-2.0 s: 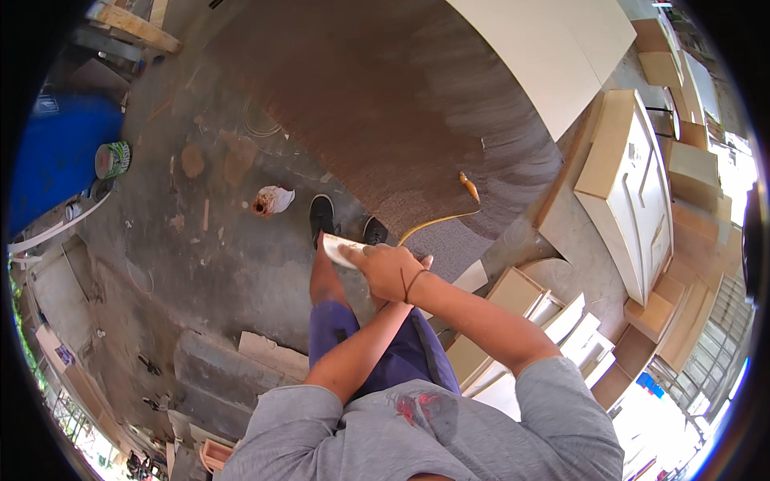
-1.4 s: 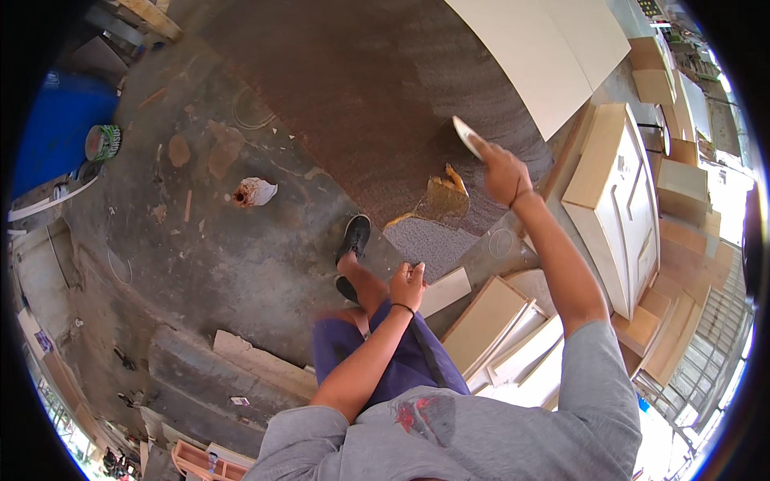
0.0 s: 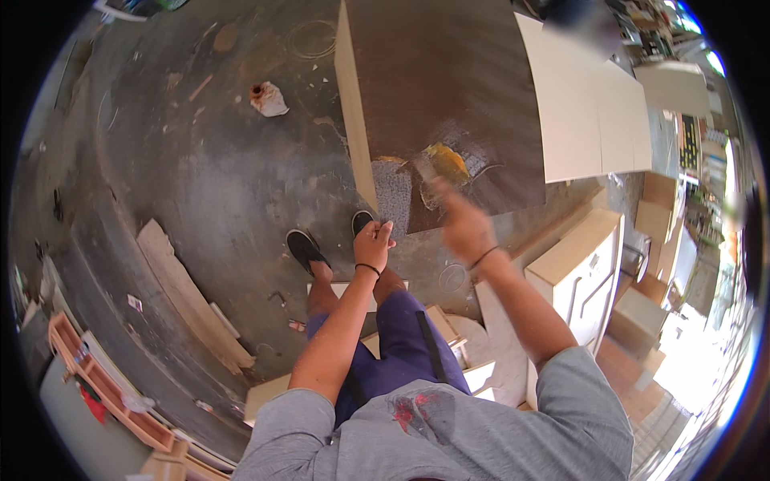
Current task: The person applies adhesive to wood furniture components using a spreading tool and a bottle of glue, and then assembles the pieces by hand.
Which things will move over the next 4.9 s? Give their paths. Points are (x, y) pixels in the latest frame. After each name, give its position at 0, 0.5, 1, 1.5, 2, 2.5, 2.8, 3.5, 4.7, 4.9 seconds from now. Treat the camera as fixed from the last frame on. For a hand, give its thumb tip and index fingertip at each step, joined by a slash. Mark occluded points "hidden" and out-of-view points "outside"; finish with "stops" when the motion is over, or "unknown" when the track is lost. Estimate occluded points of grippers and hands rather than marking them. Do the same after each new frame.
white plastic glue spreader: (427, 172) (374, 164) (400, 224) (390, 218) (450, 187) (509, 167) (398, 182) (484, 197) (383, 140) (400, 132)
left hand: (390, 224)/(387, 231) (401, 226)/(401, 232) (389, 227)/(389, 228) (349, 218)/(358, 217) (363, 213)/(353, 202) (397, 243)/(365, 208) (389, 244)/(351, 206) (384, 241)/(353, 201) (291, 250)/(256, 232) (287, 215)/(254, 200)
right hand: (450, 216)/(441, 182) (401, 199)/(382, 165) (431, 242)/(407, 214) (419, 241)/(391, 212) (464, 218)/(449, 181) (496, 188)/(502, 165) (416, 208)/(404, 184) (494, 228)/(488, 197) (379, 183)/(378, 152) (384, 172)/(395, 137)

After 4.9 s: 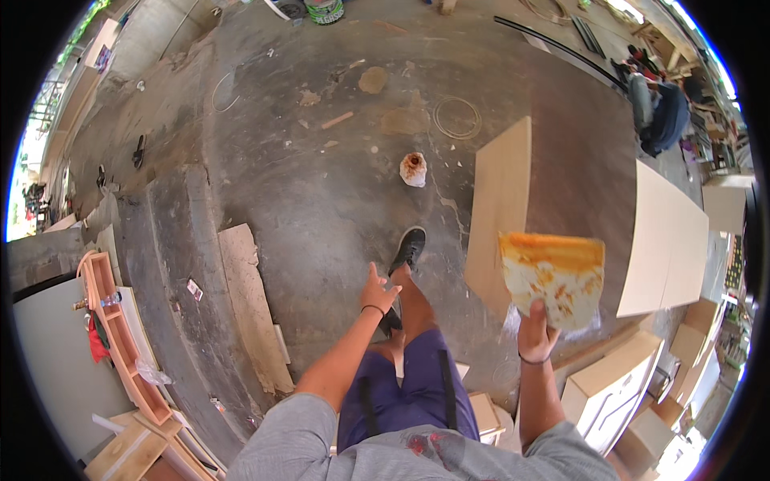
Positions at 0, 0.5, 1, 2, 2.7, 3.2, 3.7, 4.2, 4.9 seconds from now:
white plastic glue spreader: (553, 279) (570, 222) (541, 182) hidden hidden hidden hidden hidden hidden
crusty wrapped glue bottle: (413, 170) (413, 170) (377, 187) (90, 74) (85, 58) (73, 72) (66, 77) hidden hidden
left hand: (399, 289)/(369, 263) (426, 194)/(389, 180) (388, 211)/(376, 196) (108, 75)/(97, 76) (94, 54)/(89, 62) (80, 67)/(76, 75) (75, 74)/(70, 82) (67, 83)/(64, 87) (51, 113)/(48, 118)
right hand: (534, 306)/(548, 280) (558, 241)/(572, 227) (530, 195)/(527, 203) unknown

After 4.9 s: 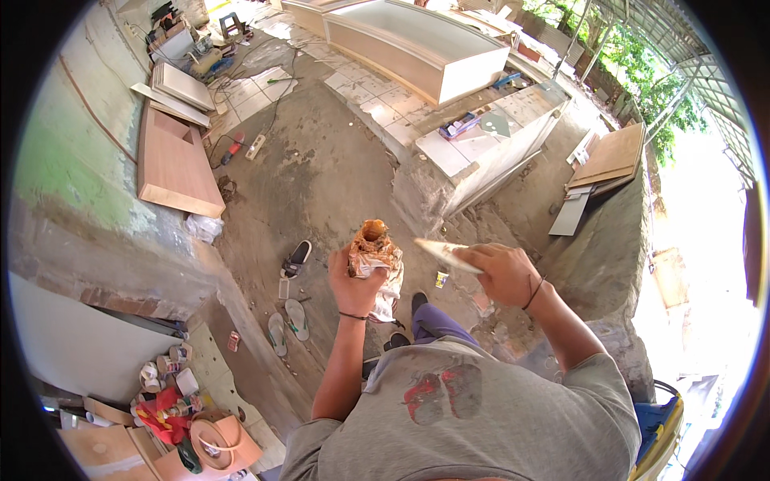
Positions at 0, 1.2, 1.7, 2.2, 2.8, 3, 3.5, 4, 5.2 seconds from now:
white plastic glue spreader: (448, 255) (355, 68) (335, 27) (372, 59) (406, 103) (393, 124) (392, 92) (377, 80) (374, 75)
crusty wrapped glue bottle: (375, 259) (325, 100) (324, 71) (352, 60) (367, 86) (369, 98) (370, 95) hidden (376, 100)
left hand: (382, 268)/(364, 244) (328, 106)/(319, 95) (327, 77)/(320, 68) (355, 65)/(349, 58) (368, 89)/(361, 85) (371, 101)/(364, 96) (371, 98)/(365, 94) (366, 113)/(362, 107) (334, 142)/(330, 143)
right hand: (485, 270)/(461, 250) (366, 74)/(362, 65) (343, 31)/(340, 24) (386, 61)/(382, 62) (405, 107)/(410, 109) (393, 128)/(398, 131) (396, 95)/(397, 98) (380, 83)/(380, 84) (470, 157)/(487, 159)

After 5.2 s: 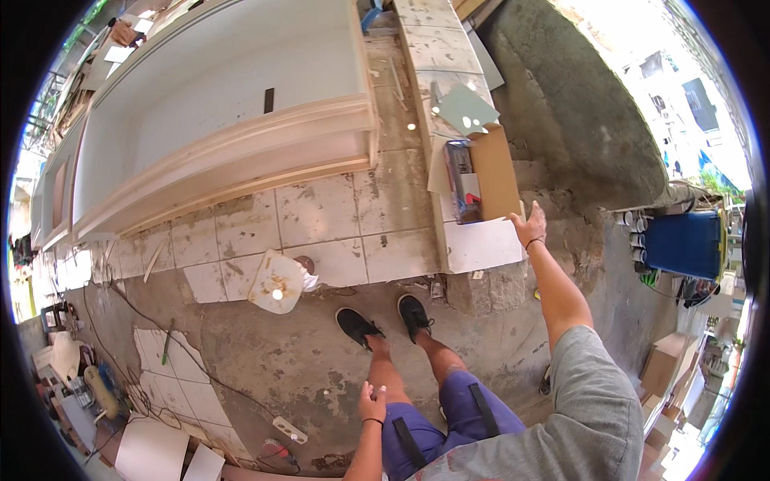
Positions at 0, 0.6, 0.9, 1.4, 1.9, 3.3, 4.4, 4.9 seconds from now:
red and blue cardboard tool box: (478, 178) (467, 185) (473, 181) (461, 221) (335, 392) (234, 447) stops
long light wooden plank: hidden hidden hidden hidden (183, 416) (183, 416) (171, 416) (180, 436)
left hand: (383, 389)/(365, 383) (385, 400)/(368, 395) (386, 414)/(371, 410) (389, 443)/(382, 443) (406, 456)/(405, 456) (296, 471)/(310, 468) (296, 479)/(312, 475) outside/(335, 479)
right hand: (510, 216)/(529, 199) (471, 216)/(483, 218) (468, 217)/(488, 216) (480, 245)/(476, 241) (373, 369)/(369, 358) (201, 416)/(201, 405) (185, 411)/(187, 404) (202, 445)/(206, 432)

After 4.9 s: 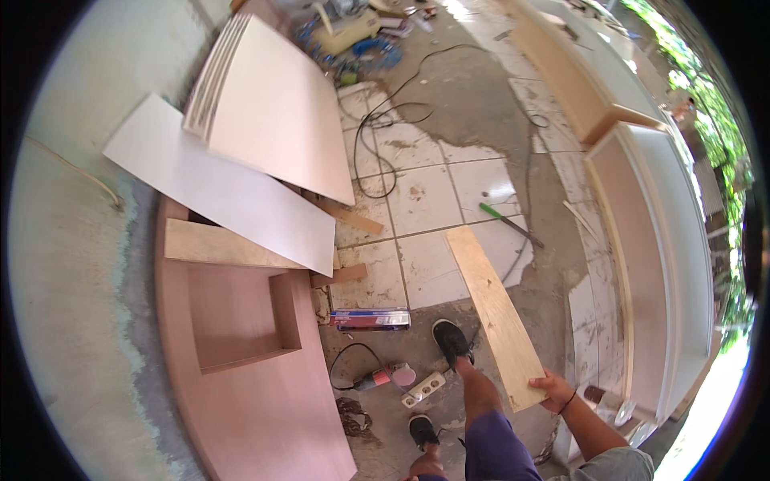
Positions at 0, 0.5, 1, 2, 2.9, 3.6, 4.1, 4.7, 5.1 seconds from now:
long light wooden plank: (496, 315) (564, 464) outside outside (678, 422) (672, 401) stops
left hand: outside/(412, 480) (394, 476)/(381, 464) (482, 440)/(470, 436) (642, 429)/(633, 432) (663, 405)/(664, 387) (668, 398)/(665, 394) (667, 399)/(665, 394) (663, 404)/(661, 399) (665, 407)/(665, 401)
right hand: (529, 383)/(520, 370) outside outside outside (664, 443)/(660, 444) (661, 401)/(663, 402) (675, 364)/(672, 367) (682, 370)/(680, 372) (653, 371)/(641, 370)

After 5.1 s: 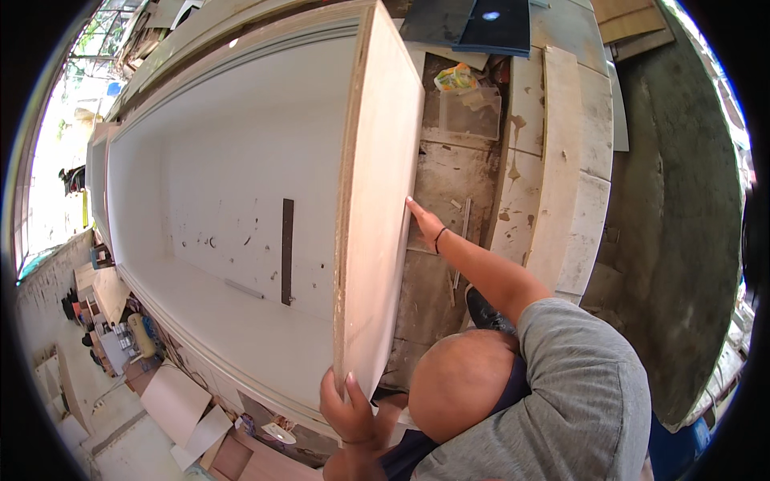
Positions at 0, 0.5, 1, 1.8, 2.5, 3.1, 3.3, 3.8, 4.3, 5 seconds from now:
long light wooden plank: (558, 166) (558, 166) (558, 166) (558, 166) (558, 166) (555, 178) (543, 183) (416, 200) (392, 249) (406, 157)
large plywood cabinet with white interior: (253, 210) (253, 210) (269, 236) (279, 239) (268, 210) (256, 212) (253, 211) (246, 220) (253, 221) (263, 223)
left hand: (360, 380)/(341, 372) (386, 339)/(400, 323) (389, 329)/(388, 312) (395, 311)/(392, 296) (371, 318)/(368, 305) (354, 337)/(353, 322) (356, 342)/(355, 330) (344, 349)/(344, 333) (349, 351)/(351, 335) (352, 349)/(354, 332)
right hand: (407, 198)/(408, 207) (408, 189)/(404, 203) (380, 309)/(350, 265) (320, 330)/(347, 304) (335, 314)/(304, 279) (548, 195)/(567, 184) (540, 182)/(543, 168) (411, 239)/(425, 203) (371, 221)/(395, 207) (370, 225)/(392, 207)

